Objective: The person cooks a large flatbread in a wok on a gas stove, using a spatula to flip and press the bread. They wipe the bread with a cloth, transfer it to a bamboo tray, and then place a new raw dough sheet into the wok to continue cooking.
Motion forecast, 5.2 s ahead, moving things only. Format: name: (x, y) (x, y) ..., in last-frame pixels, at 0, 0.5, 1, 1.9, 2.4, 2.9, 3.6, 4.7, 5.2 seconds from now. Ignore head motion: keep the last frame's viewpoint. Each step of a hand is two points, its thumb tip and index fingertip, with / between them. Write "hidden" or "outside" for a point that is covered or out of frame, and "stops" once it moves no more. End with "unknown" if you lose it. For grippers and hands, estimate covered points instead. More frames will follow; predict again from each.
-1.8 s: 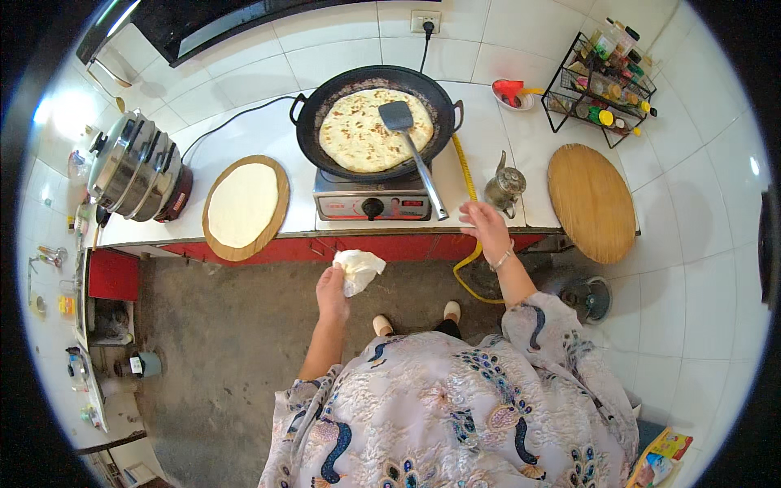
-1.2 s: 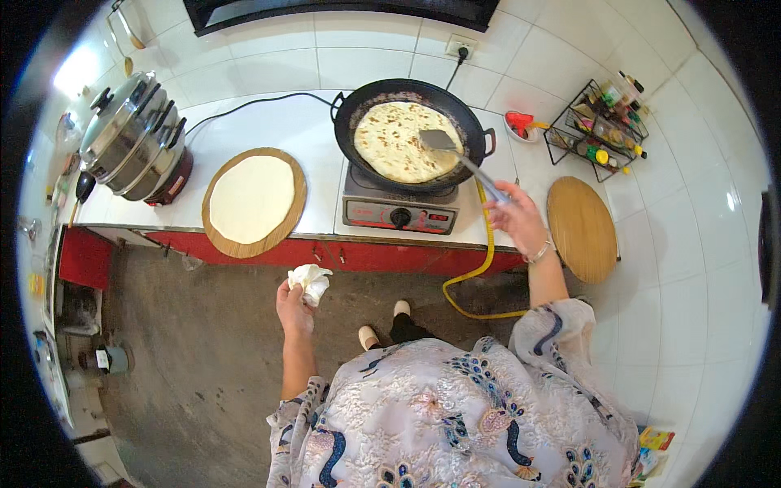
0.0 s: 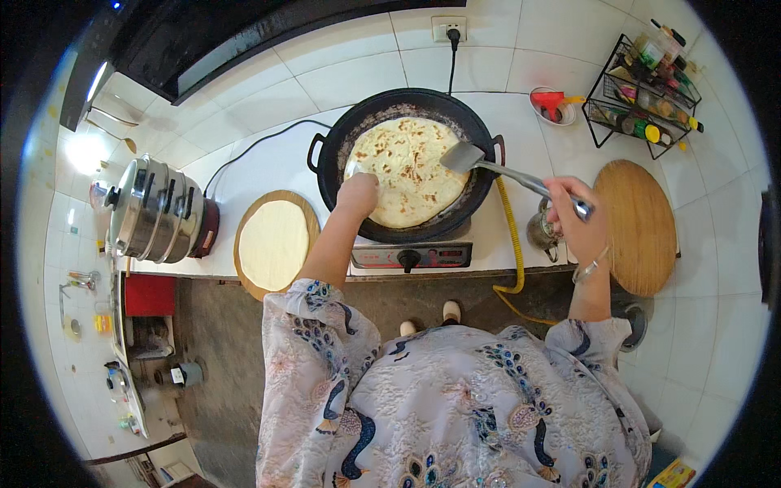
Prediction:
metal spatula: (510, 173) (503, 146) (497, 191) (465, 220) (465, 208) (468, 169) (499, 187) (481, 180) (479, 178)
white cloth: (355, 171) (383, 172) (392, 175) (408, 181) (422, 163) (468, 250) (385, 158) (372, 150) (384, 151)
browned flatbread: (408, 172) (408, 170) (411, 171) (395, 161) (393, 154) (381, 181) (420, 160) (411, 169) (410, 170)
left hand: (374, 190)/(373, 188) (383, 175)/(382, 169) (376, 185)/(378, 183) (402, 186)/(400, 173) (436, 188)/(440, 177) (456, 272)/(468, 254) (397, 179)/(396, 179) (384, 171)/(383, 170) (387, 178)/(395, 172)
right hand: (551, 187)/(545, 187) (551, 166)/(545, 161) (528, 148)/(537, 170) (485, 244)/(476, 240) (483, 237)/(472, 225) (506, 236)/(506, 203) (518, 262)/(526, 232) (512, 240)/(512, 207) (519, 236)/(513, 204)

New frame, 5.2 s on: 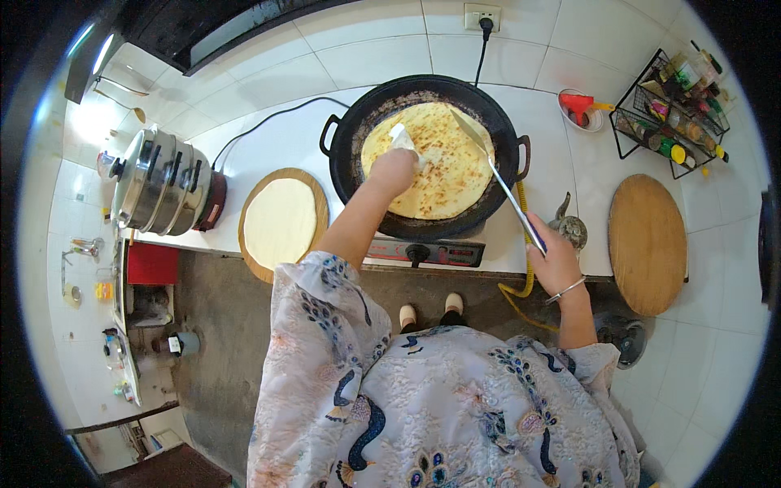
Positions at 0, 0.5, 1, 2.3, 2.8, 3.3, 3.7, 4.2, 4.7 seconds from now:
metal spatula: (500, 179) (488, 192) (465, 224) (396, 266) (276, 310) (353, 330) (585, 320) (622, 256) (624, 263)
white cloth: (403, 139) (375, 149) (374, 175) (295, 314) (291, 313) (306, 306) (337, 313) (370, 332) (416, 336)
left hand: (404, 167)/(412, 162) (393, 173)/(390, 174) (362, 172)/(368, 157) (276, 312)/(285, 303) (275, 318)/(279, 304) (292, 304)/(302, 295) (317, 307)/(333, 299) (353, 330)/(361, 316) (400, 337)/(407, 322)
right hand: (534, 246)/(533, 212) (524, 235)/(521, 202) (509, 271)/(519, 239) (469, 275)/(463, 260) (369, 324)/(376, 322) (392, 340)/(401, 340) (549, 314)/(546, 321) (588, 264)/(590, 272) (588, 278)/(602, 280)

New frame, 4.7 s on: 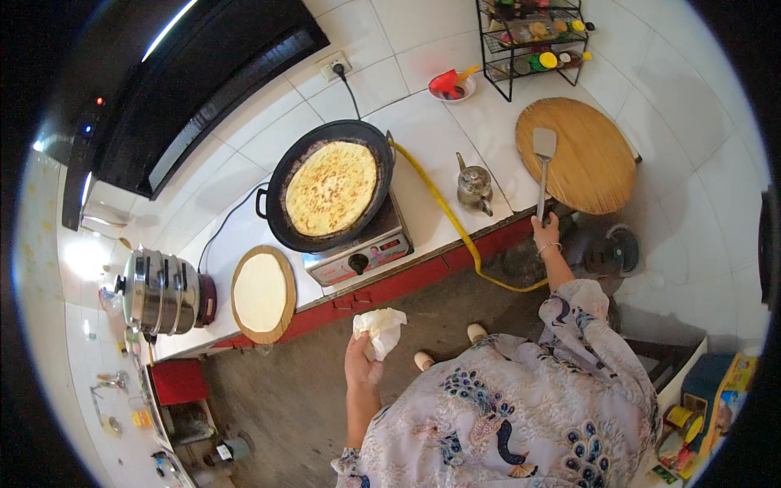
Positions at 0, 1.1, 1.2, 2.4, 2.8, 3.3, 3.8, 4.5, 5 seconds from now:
white cloth: (381, 329) (377, 317) (377, 317) (426, 303) (424, 304) (420, 311) (423, 300) (430, 286) (422, 297)
left hand: (365, 333)/(369, 321) (365, 317)/(368, 308) (365, 318)/(368, 308) (412, 308)/(412, 302) (405, 314)/(400, 303) (395, 320)/(400, 320) (375, 319)/(380, 315) (396, 318)/(399, 312) (384, 328)/(383, 318)
right hand: (534, 216)/(552, 211) (501, 183)/(505, 193) (500, 183)/(505, 192) (452, 284)/(451, 283) (449, 274)/(450, 273) (443, 286)/(445, 287) (457, 262)/(446, 267) (457, 257)/(447, 260) (458, 266)/(444, 266)

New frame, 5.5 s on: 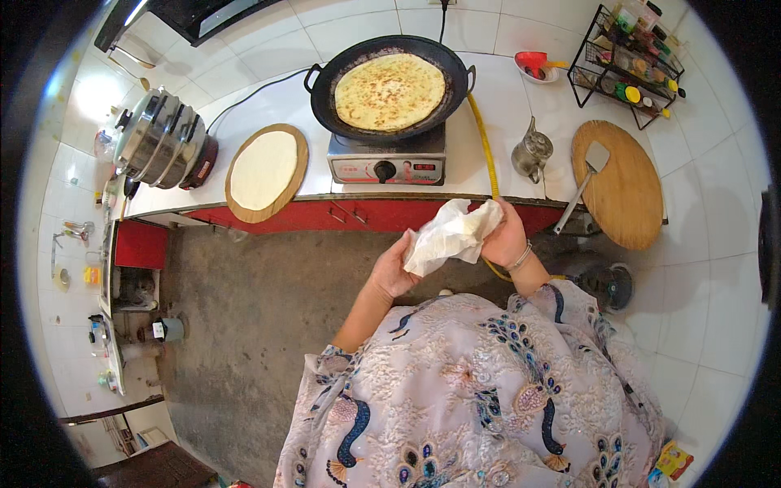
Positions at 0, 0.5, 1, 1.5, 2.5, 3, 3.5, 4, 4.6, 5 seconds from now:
white cloth: (451, 235) (436, 213) (435, 221) (432, 221) (397, 215) (398, 254) (353, 245) (356, 255) (326, 245) (322, 255)
left hand: (404, 229)/(433, 233) (379, 222)/(388, 209) (381, 222)/(389, 211) (388, 228)/(394, 232) (359, 240)/(365, 226) (376, 256)/(391, 246) (317, 229)/(326, 218) (312, 234)/(311, 204) (286, 238)/(290, 225) (277, 229)/(287, 228)
right hand: (497, 201)/(478, 200) (485, 206)/(475, 202) (477, 204)/(467, 201) (458, 197)/(447, 188) (433, 194)/(418, 183) (449, 219)/(428, 204) (400, 247)/(417, 206) (411, 249)/(410, 233) (380, 246)/(378, 235) (380, 239)/(373, 241)

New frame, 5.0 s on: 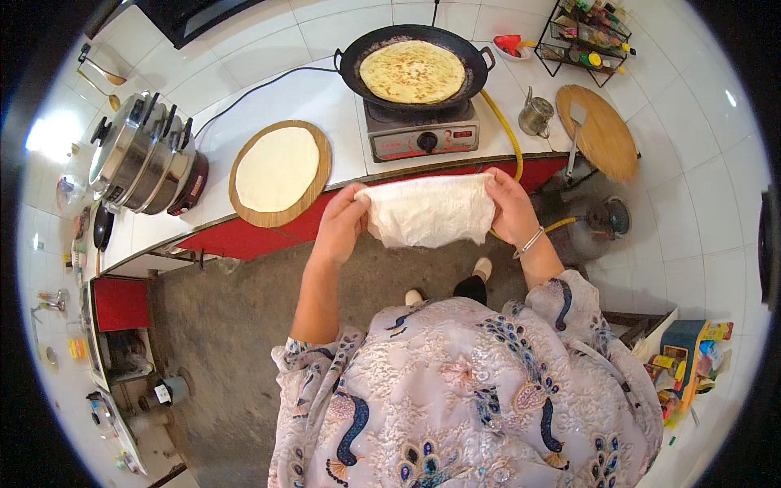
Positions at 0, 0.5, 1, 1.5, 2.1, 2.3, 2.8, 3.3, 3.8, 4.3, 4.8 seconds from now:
white cloth: (428, 210) (438, 204) (431, 230) (438, 231) (446, 217) (444, 217) (444, 224) (435, 229) (443, 227) (434, 228) (431, 227)
left hand: (365, 195)/(375, 193) (399, 203)/(408, 197) (388, 210)/(396, 208) (381, 240)/(391, 230) (390, 212)/(391, 191) (390, 214)/(390, 194) (387, 220)/(393, 217) (381, 217)/(387, 216) (387, 215)/(408, 213) (390, 219)/(401, 216) (386, 216)/(395, 215)
right hand: (487, 179)/(480, 184) (505, 165)/(469, 166) (468, 209)/(456, 203) (491, 222)/(480, 215) (499, 196)/(488, 172) (494, 195)/(482, 182) (496, 202)/(487, 196) (490, 204)/(479, 200) (497, 201)/(474, 199) (482, 201)/(461, 203) (480, 205)/(467, 203)

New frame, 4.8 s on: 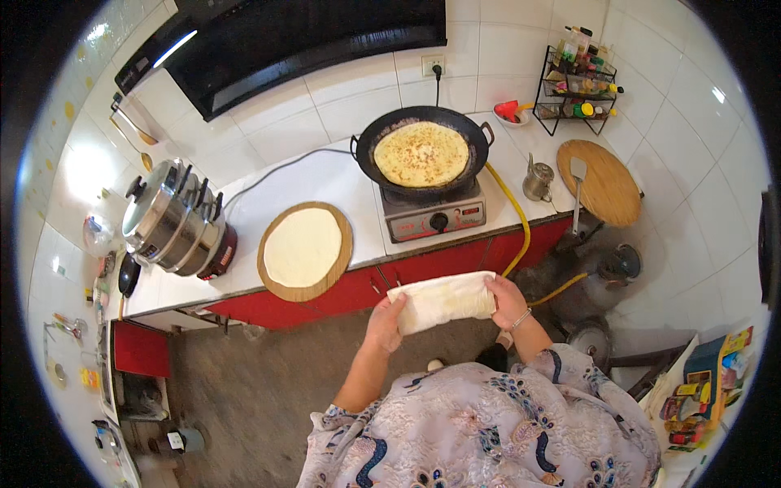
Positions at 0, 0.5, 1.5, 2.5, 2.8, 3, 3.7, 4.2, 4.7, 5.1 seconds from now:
white cloth: (444, 301) (452, 303) (460, 297) (479, 246) (469, 239) (464, 241) (485, 242) (501, 236) (525, 236) (514, 230)
left hand: (403, 294)/(411, 292) (408, 294)/(423, 292) (419, 291)/(429, 290) (440, 244)/(448, 244) (428, 246)/(436, 244) (424, 246)/(434, 242) (472, 244)/(480, 239) (487, 229)/(494, 226) (514, 230)/(514, 231) (506, 226)/(506, 224)
right hand: (487, 277)/(476, 276) (502, 276)/(486, 275) (499, 278)/(490, 281) (501, 223)/(497, 228) (495, 211)/(490, 217) (493, 212)/(491, 221) (495, 258)/(487, 252) (515, 233)/(510, 228) (537, 229)/(533, 231) (576, 222)/(577, 223)

